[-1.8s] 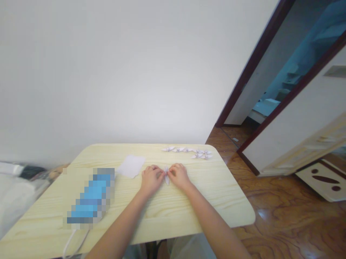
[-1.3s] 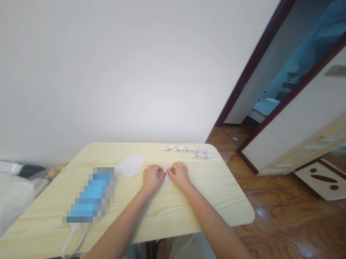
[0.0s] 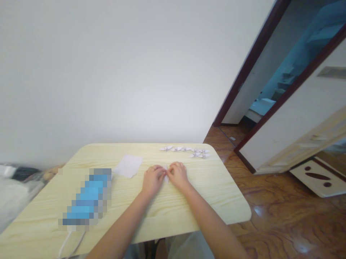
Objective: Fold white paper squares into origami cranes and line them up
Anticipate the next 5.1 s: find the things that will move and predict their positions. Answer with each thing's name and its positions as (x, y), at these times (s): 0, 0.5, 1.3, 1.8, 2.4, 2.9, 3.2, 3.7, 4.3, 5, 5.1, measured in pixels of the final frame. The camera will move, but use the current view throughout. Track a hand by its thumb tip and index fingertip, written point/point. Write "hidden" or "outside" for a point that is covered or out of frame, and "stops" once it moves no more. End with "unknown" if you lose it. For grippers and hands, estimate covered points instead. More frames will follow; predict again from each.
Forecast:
white origami crane: (167, 175) (166, 175) (165, 174) (163, 167) (164, 174) (164, 174) (163, 174) (164, 173) (165, 170) stops

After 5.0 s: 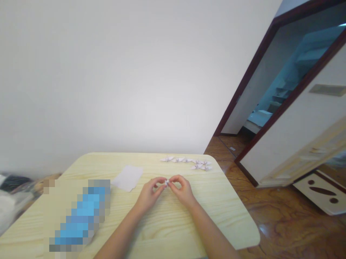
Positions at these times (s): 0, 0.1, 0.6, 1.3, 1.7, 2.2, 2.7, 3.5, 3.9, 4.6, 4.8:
right hand: (170, 183)/(170, 182) (170, 182)/(170, 182) (170, 183)/(170, 183) (168, 183)/(171, 182) (166, 186)/(170, 181) (170, 182)/(173, 174) (167, 184)/(169, 181) (169, 186)/(166, 187) (170, 184)/(168, 182) stops

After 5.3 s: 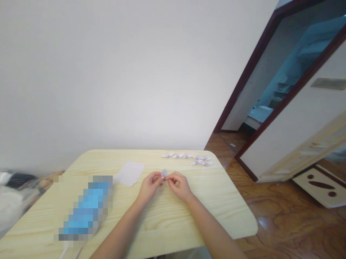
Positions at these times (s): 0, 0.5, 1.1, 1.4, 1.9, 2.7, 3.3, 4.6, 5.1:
white origami crane: (164, 174) (166, 177) (167, 179) (165, 181) (166, 180) (164, 184) (164, 187) (164, 185) (163, 184)
left hand: (165, 178)/(164, 176) (165, 179)/(166, 180) (165, 179)/(167, 180) (166, 180)/(165, 180) (166, 181)/(165, 178) (166, 180)/(166, 183) (167, 182)/(168, 184) (166, 179)/(166, 183) (165, 178)/(165, 182)

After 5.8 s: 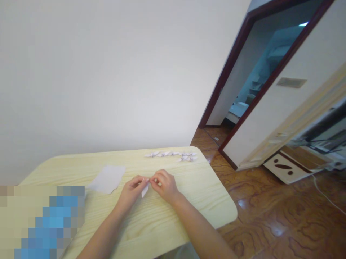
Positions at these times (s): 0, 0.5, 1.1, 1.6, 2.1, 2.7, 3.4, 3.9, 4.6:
white origami crane: (146, 188) (149, 183) (151, 179) (151, 178) (152, 176) (151, 175) (163, 166) (173, 158) (175, 159)
left hand: (149, 180)/(149, 183) (145, 177)/(143, 177) (149, 180)/(149, 182) (145, 177)/(144, 186) (145, 177)/(144, 184) (145, 177)/(143, 185) (142, 175)/(145, 178) stops
right hand: (152, 181)/(150, 182) (156, 177)/(155, 178) (155, 174)/(155, 180) (156, 172)/(158, 179) (159, 171)/(160, 175) (153, 179)/(154, 180) (167, 169)/(166, 170) (175, 160)/(175, 162) (165, 171)/(165, 172)

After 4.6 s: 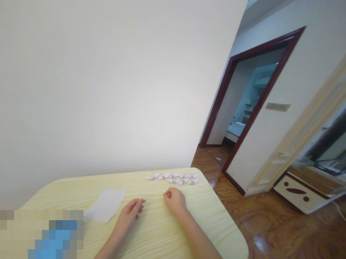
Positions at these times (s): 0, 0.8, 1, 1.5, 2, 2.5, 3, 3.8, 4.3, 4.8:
white paper square: (105, 205) (107, 208) (116, 213) (107, 209) (117, 196) (146, 205) (147, 203) (143, 213) (148, 206) (148, 203)
left hand: (144, 198)/(146, 202) (115, 220)/(114, 212) (115, 225)/(119, 221) (115, 210)/(111, 214) (121, 190)/(117, 194) (142, 197)/(141, 194) (138, 197)/(137, 199) (142, 204)/(140, 195) (144, 206)/(143, 205) (141, 202)/(143, 204)
right hand: (167, 195)/(167, 197) (158, 203)/(158, 205) (159, 203)/(158, 205) (159, 202)/(158, 204) (158, 201)/(157, 200) (156, 195)/(154, 195) (157, 195)/(154, 193) (148, 200)/(146, 199) (154, 193)/(154, 195) (151, 196)/(150, 196)

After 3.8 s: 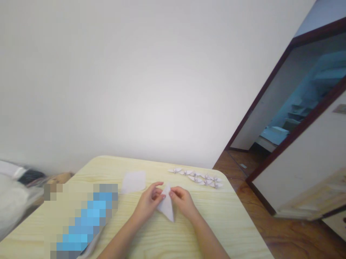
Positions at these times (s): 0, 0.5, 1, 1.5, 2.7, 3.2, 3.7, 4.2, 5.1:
white paper square: (167, 203) (172, 197) (172, 195) (172, 197) (171, 197) (171, 198) (171, 198) (170, 199) (169, 200)
left hand: (165, 194)/(163, 184) (166, 196)/(165, 195) (164, 192)/(165, 193) (165, 194)/(166, 193) (164, 192)/(162, 196) (165, 193)/(164, 195) (164, 191)/(165, 192) (166, 194)/(165, 195) (164, 193)/(163, 195)
right hand: (171, 191)/(169, 190) (177, 186)/(177, 188) (175, 189)/(173, 188) (173, 190)/(172, 190) (181, 184)/(180, 182) (182, 184)/(182, 186) (177, 187)/(176, 190) (178, 187)/(177, 187) (181, 184)/(179, 187)

